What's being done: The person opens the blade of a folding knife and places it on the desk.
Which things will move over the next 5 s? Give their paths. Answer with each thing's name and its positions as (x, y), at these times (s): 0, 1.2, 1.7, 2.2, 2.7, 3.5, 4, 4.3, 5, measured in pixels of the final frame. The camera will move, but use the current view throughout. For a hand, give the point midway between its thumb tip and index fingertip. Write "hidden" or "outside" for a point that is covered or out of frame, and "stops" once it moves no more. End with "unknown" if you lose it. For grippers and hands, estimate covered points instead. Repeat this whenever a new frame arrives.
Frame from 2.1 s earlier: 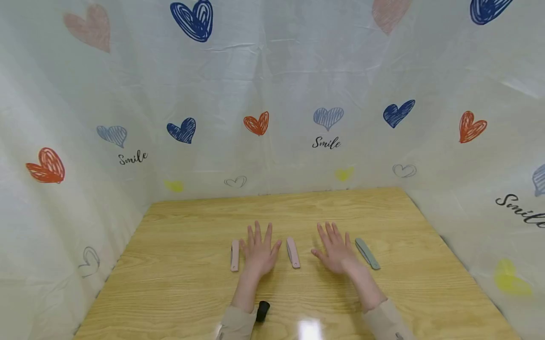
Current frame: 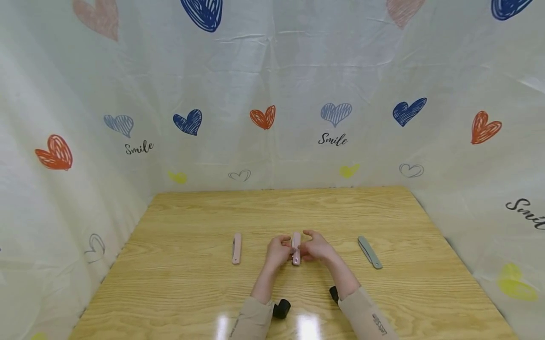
pink folding knife: (295, 249) (302, 247) (300, 248) (301, 248) (301, 248) (304, 247) (304, 242) (304, 240) (303, 234)
left hand: (291, 247) (297, 240) (295, 240) (294, 240) (293, 239) (287, 235) (280, 231) (278, 230) (273, 230)
right hand: (300, 241) (299, 235) (299, 237) (300, 236) (301, 236) (306, 233) (310, 229) (312, 228) (320, 227)

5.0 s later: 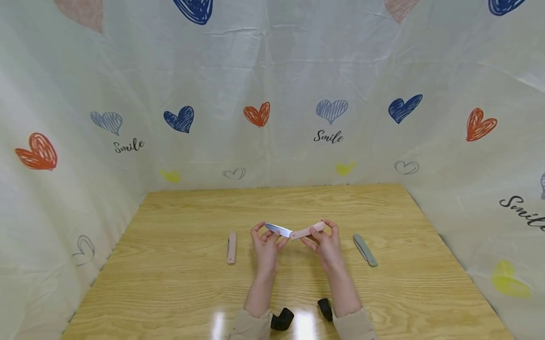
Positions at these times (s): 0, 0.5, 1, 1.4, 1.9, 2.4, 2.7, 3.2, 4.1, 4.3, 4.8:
pink folding knife: (299, 233) (297, 232) (297, 232) (297, 231) (293, 224) (292, 219) (293, 223) (294, 231) stops
left hand: (268, 229) (265, 230) (265, 232) (265, 231) (262, 226) (262, 224) (264, 228) (267, 237) (268, 237) (268, 236) (255, 236)
right hand: (315, 226) (316, 228) (317, 230) (318, 229) (315, 222) (312, 220) (310, 228) (309, 240) (313, 238) (311, 237) (291, 232)

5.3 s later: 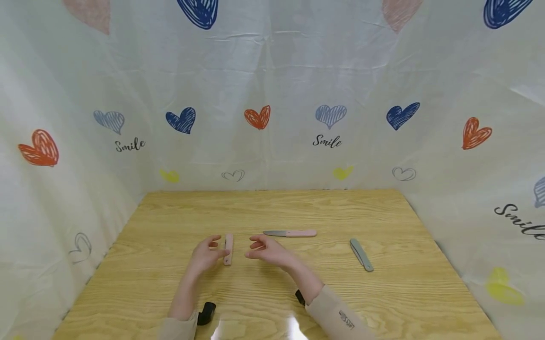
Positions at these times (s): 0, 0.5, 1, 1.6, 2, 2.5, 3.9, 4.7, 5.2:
pink folding knife: (228, 249) (228, 249) (230, 250) (235, 249) (258, 246) (284, 249) (293, 256) (294, 254) (297, 254)
left hand: (220, 247) (215, 253) (219, 251) (226, 248) (250, 244) (278, 242) (287, 247) (285, 243) (283, 241)
right hand: (244, 248) (228, 248) (228, 248) (235, 247) (255, 238) (281, 239) (289, 244) (292, 240) (295, 239)

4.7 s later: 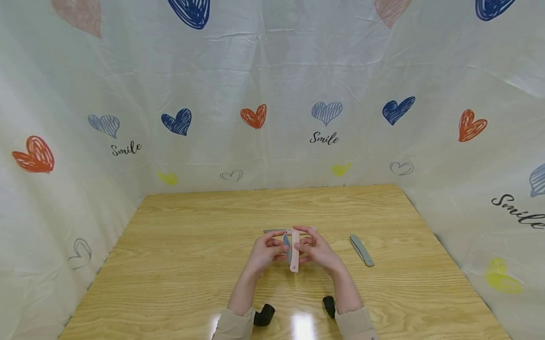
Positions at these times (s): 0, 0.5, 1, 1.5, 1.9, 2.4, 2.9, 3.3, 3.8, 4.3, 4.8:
pink folding knife: (294, 252) (297, 252) (298, 249) (297, 245) (296, 241) (295, 237) (294, 235) (293, 233) stops
left hand: (285, 241) (283, 240) (278, 235) (272, 230) (267, 230) (264, 229) stops
right hand: (292, 238) (295, 237) (301, 235) (306, 232) (309, 232) (312, 231) (313, 230) stops

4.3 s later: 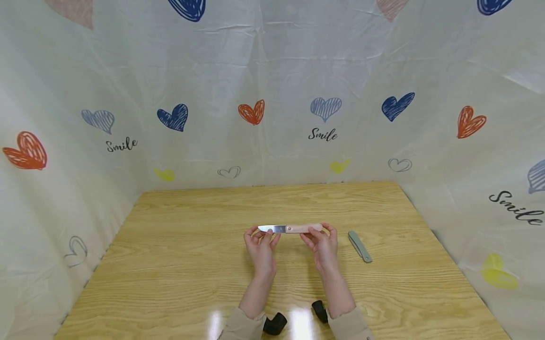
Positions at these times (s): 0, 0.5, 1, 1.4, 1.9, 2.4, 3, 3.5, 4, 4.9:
pink folding knife: (292, 229) (292, 227) (288, 225) (289, 223) (292, 230) (293, 240) stops
left hand: (261, 230) (261, 229) (258, 228) (258, 228) (262, 236) (264, 244) (265, 248) (266, 248) (265, 249) (275, 240)
right hand: (315, 227) (314, 225) (310, 223) (312, 223) (316, 232) (313, 244) (310, 246) (311, 246) (311, 246) (320, 242)

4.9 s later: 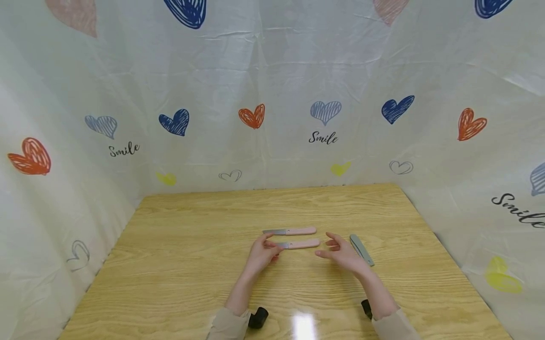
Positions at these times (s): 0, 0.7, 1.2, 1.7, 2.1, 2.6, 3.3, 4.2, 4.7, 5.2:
green folding knife: (362, 249) (362, 249) (362, 249) (359, 251) (360, 252) (362, 254) (351, 244) (309, 246) (297, 253) (292, 255)
left hand: (276, 243) (326, 236) (350, 247) (353, 251) (356, 253) (356, 251) (345, 242) (306, 239) (294, 244) (288, 246)
right hand: (321, 245) (358, 240) (367, 244) (366, 247) (367, 247) (367, 248) (354, 239) (309, 236) (295, 241) (289, 243)

